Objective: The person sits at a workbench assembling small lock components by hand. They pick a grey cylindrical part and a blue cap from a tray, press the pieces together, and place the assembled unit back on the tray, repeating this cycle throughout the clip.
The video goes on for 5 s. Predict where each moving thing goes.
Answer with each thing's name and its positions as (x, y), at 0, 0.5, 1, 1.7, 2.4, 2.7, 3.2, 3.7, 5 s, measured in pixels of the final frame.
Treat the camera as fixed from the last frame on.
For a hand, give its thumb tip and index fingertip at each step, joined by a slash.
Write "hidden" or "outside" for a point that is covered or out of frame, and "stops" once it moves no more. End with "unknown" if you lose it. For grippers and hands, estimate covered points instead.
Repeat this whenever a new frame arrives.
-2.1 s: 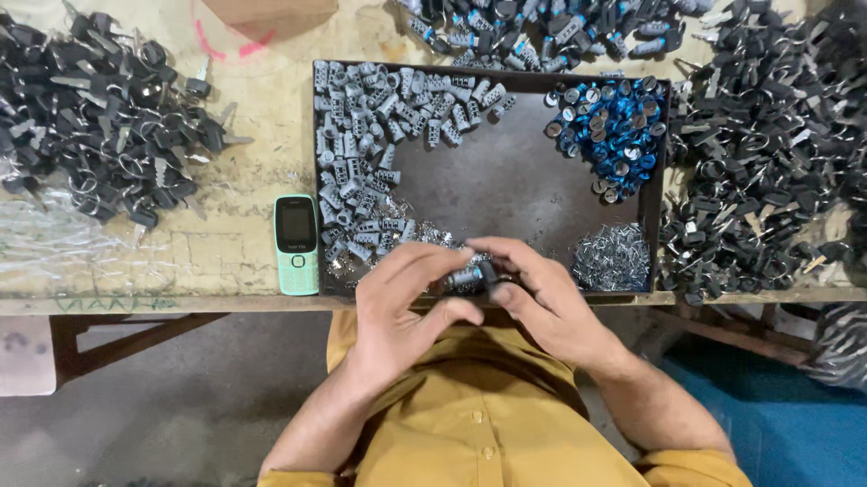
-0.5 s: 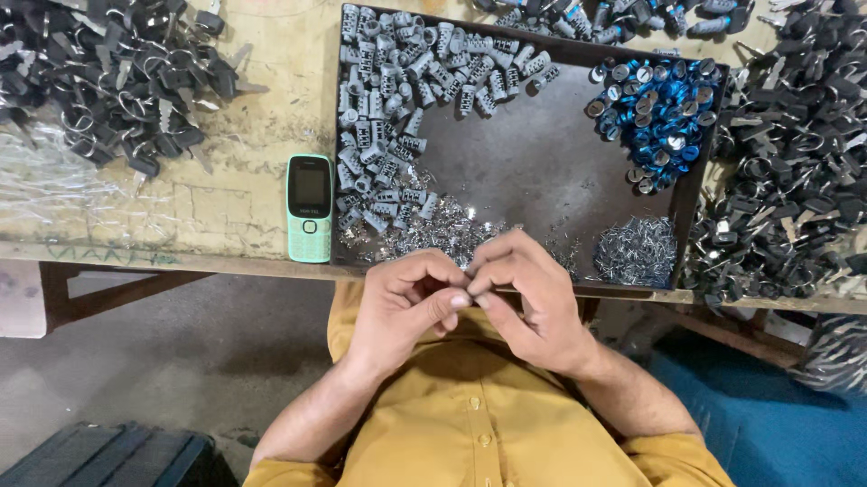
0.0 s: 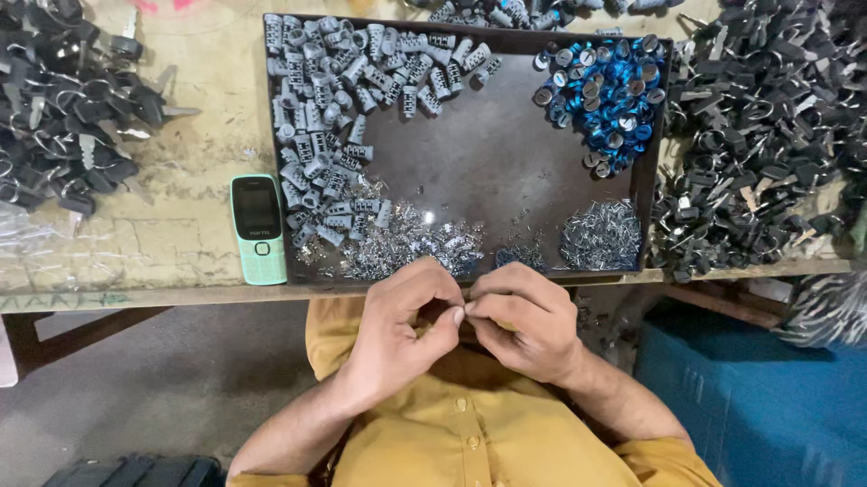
tiny metal lock shutter: (463, 310) (480, 296) (498, 281) (505, 287) (504, 282) (506, 279) hidden hidden (510, 288)
left hand: (455, 315)/(450, 307) (450, 280)/(438, 280) (491, 283)/(484, 286) (492, 289)/(491, 289) (493, 287)/(491, 285) (494, 289)/(485, 279) (484, 282)/(480, 285) (484, 294)/(479, 293) (500, 290)/(497, 289)
right hand: (466, 309)/(474, 301) (552, 174)/(556, 167) (509, 278)/(512, 276) (515, 279)/(518, 278) (516, 280)/(516, 274) (513, 281)/(515, 270) (603, 249)/(606, 235) (645, 226)/(641, 235) (513, 293)/(524, 288)

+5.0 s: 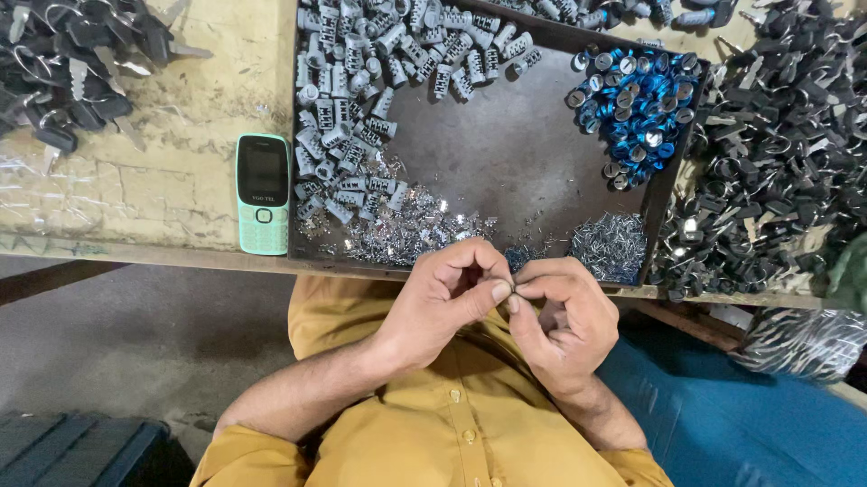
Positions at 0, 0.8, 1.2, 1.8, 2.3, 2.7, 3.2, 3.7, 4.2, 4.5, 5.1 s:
grey lock cylinder: hidden hidden hidden (488, 272) (480, 280) (476, 285) (479, 293) (480, 294) (471, 272) stops
tiny metal lock shutter: (513, 288) (470, 271) (405, 267) (471, 273) (471, 281) hidden hidden hidden hidden hidden hidden
left hand: (505, 289)/(501, 287) (465, 272)/(458, 277) (400, 266)/(397, 269) (464, 276)/(457, 277) (468, 288)/(451, 287) (468, 290)/(449, 287) (469, 295)/(446, 295) (469, 297)/(445, 296) (456, 298)/(472, 273) (461, 282)/(472, 272) (461, 256)/(455, 249)
right hand: (514, 293)/(527, 290) (522, 163)/(531, 138) (461, 117)/(436, 78) (494, 272)/(495, 254) (485, 276)/(492, 262) (485, 279)/(489, 270) (487, 287)/(490, 277) (483, 295)/(488, 280) (485, 275)/(493, 264) (468, 280)/(488, 257) (580, 143)/(586, 134)

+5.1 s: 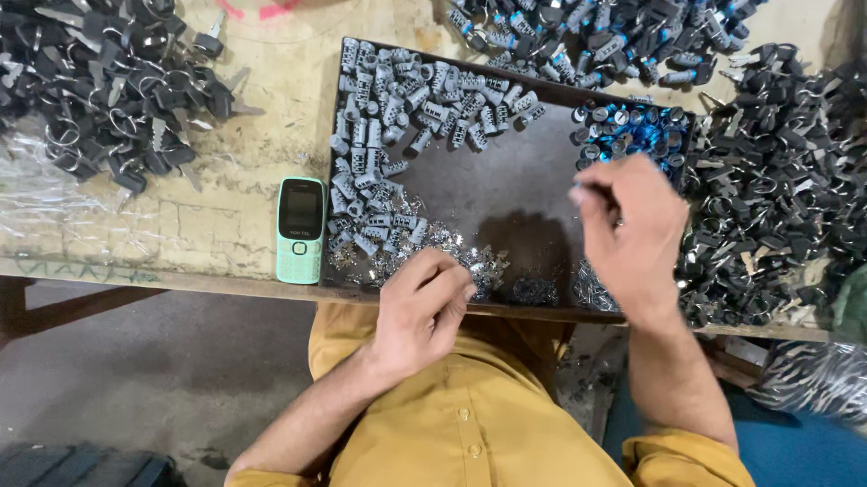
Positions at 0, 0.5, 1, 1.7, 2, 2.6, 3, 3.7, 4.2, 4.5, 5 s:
grey lock cylinder: (488, 296) (489, 299) hidden hidden hidden hidden hidden (495, 305) (500, 199) (490, 169) (490, 169)
blue metal cap: hidden (500, 297) (500, 295) (500, 293) (501, 290) (500, 288) (498, 282) (501, 306) (513, 199) (505, 170) (505, 170)
pair of black-headed keys on a ring: hidden hidden hidden hidden hidden (706, 242) (820, 270) (527, 305) (531, 200) (531, 164) (531, 164)
left hand: (473, 287)/(467, 280) (488, 311)/(484, 301) (496, 320)/(501, 304) (488, 298)/(488, 282) (491, 296)/(489, 279) (491, 294)/(490, 275) (490, 284)/(492, 272) (474, 304)/(497, 291) (445, 273)/(436, 254) (437, 270)/(434, 260) (477, 322)/(473, 320)
right hand: (580, 185)/(585, 177) (500, 309)/(503, 287) (476, 325)/(496, 298) (699, 249)/(703, 220) (701, 238)/(703, 228) (689, 243)/(698, 228) (812, 281)/(802, 259) (509, 305)/(522, 297) (522, 202)/(521, 186) (495, 237)/(488, 225) (485, 312)/(494, 310)

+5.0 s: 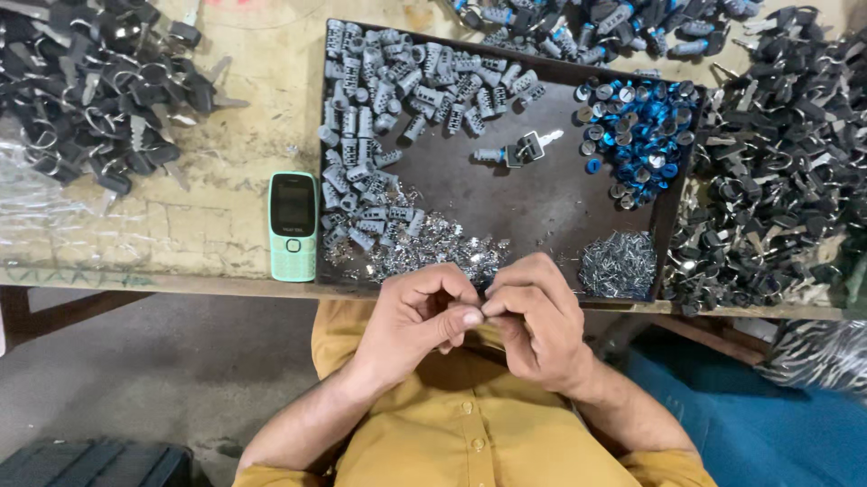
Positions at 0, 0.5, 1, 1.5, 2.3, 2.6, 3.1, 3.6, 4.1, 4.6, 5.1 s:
tiny metal lock shutter: (482, 313) (497, 323) (501, 311) (506, 299) (510, 300) (500, 296) (503, 296) (505, 297) (508, 297) (510, 298) (499, 292)
left hand: (477, 313)/(472, 311) (488, 323)/(487, 320) (458, 298)/(451, 300) (495, 300)/(491, 299) (503, 304)/(495, 301) (497, 297)/(492, 300) (490, 302)/(487, 299) (498, 308)/(490, 308) (498, 291)/(500, 297) (504, 297)/(500, 297) (493, 292)/(486, 297)
right hand: (484, 302)/(493, 300) (488, 321)/(513, 315) (573, 210)/(581, 199) (521, 300)/(520, 296) (518, 304)/(520, 295) (601, 268)/(609, 240) (646, 273)/(651, 261) (663, 255)/(661, 261) (511, 299)/(524, 298) (510, 303)/(523, 299) (546, 241)/(561, 230)

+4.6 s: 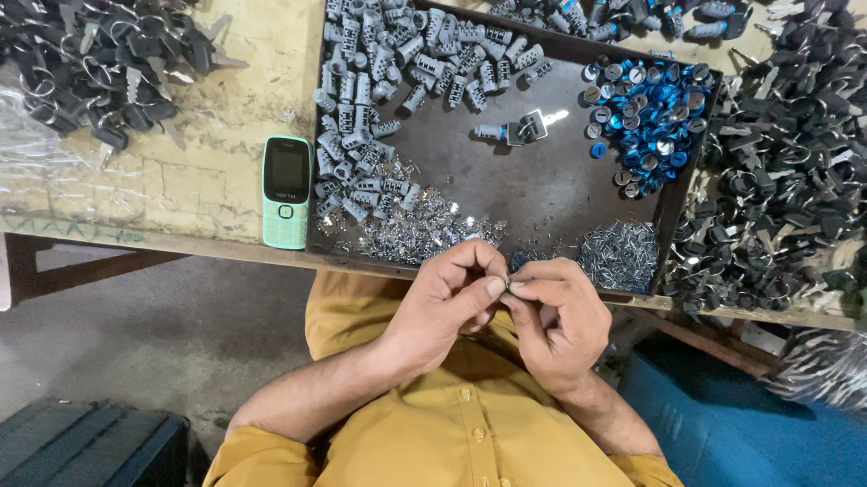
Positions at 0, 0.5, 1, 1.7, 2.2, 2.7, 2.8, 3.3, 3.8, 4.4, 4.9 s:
grey lock cylinder: (385, 129) (385, 129) (442, 178) (500, 228) (526, 241) (558, 256) (557, 259) (559, 261) (562, 256) (493, 268) (492, 263)
tiny metal lock shutter: (508, 285) (497, 278) (458, 272) hidden hidden hidden hidden hidden hidden (474, 265) (481, 262)
left hand: (501, 283)/(498, 284) (491, 278)/(483, 282) (455, 273)/(447, 275) (474, 247)/(475, 251) (458, 223)/(456, 226) (463, 236)/(462, 238) (459, 243)/(456, 244) (454, 249)/(444, 254) (456, 246)/(448, 251) (467, 266)/(462, 267) (475, 263)/(468, 266)
right hand: (508, 290)/(521, 287) (549, 229)/(564, 218) (409, 156)/(408, 138) (509, 240)/(515, 216) unknown

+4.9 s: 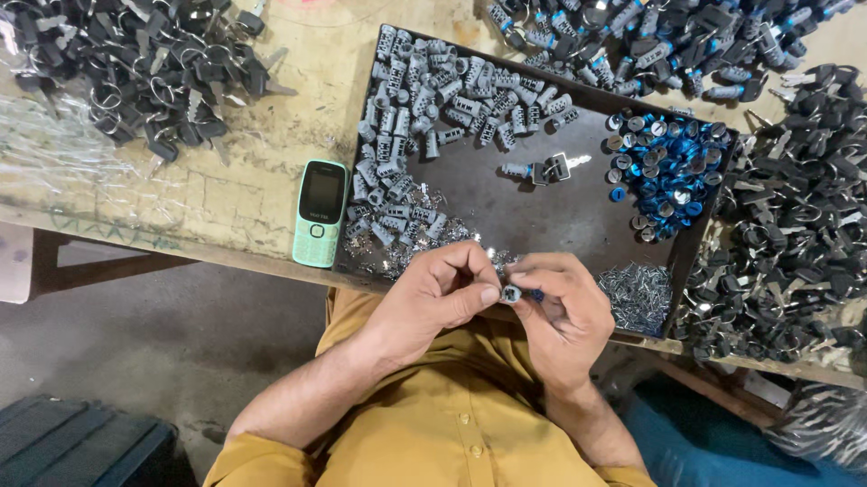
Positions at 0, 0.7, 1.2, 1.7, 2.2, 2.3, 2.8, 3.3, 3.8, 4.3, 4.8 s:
blue metal cap: (618, 193) (618, 193) (618, 193) (618, 193) (542, 287) (530, 293) (501, 258) (507, 256) (510, 257) (505, 258) hidden
left hand: (493, 292)/(485, 294) (501, 299)/(479, 296) (500, 315)/(512, 297) (490, 294)/(486, 285) (510, 309)/(509, 297) (510, 312)/(509, 301) (508, 314)/(502, 304) (468, 287)/(463, 280) (484, 294)/(477, 286) (478, 291)/(472, 283) (476, 289)/(471, 282)
right hand: (509, 293)/(518, 277) (513, 289)/(521, 282) (512, 301)/(529, 293) (612, 232)/(624, 212) (547, 302)/(552, 284) (531, 312)/(540, 291) (518, 316)/(526, 292) (517, 271)/(515, 251) (523, 265)/(519, 247) (517, 271)/(511, 256) (521, 265)/(504, 253)

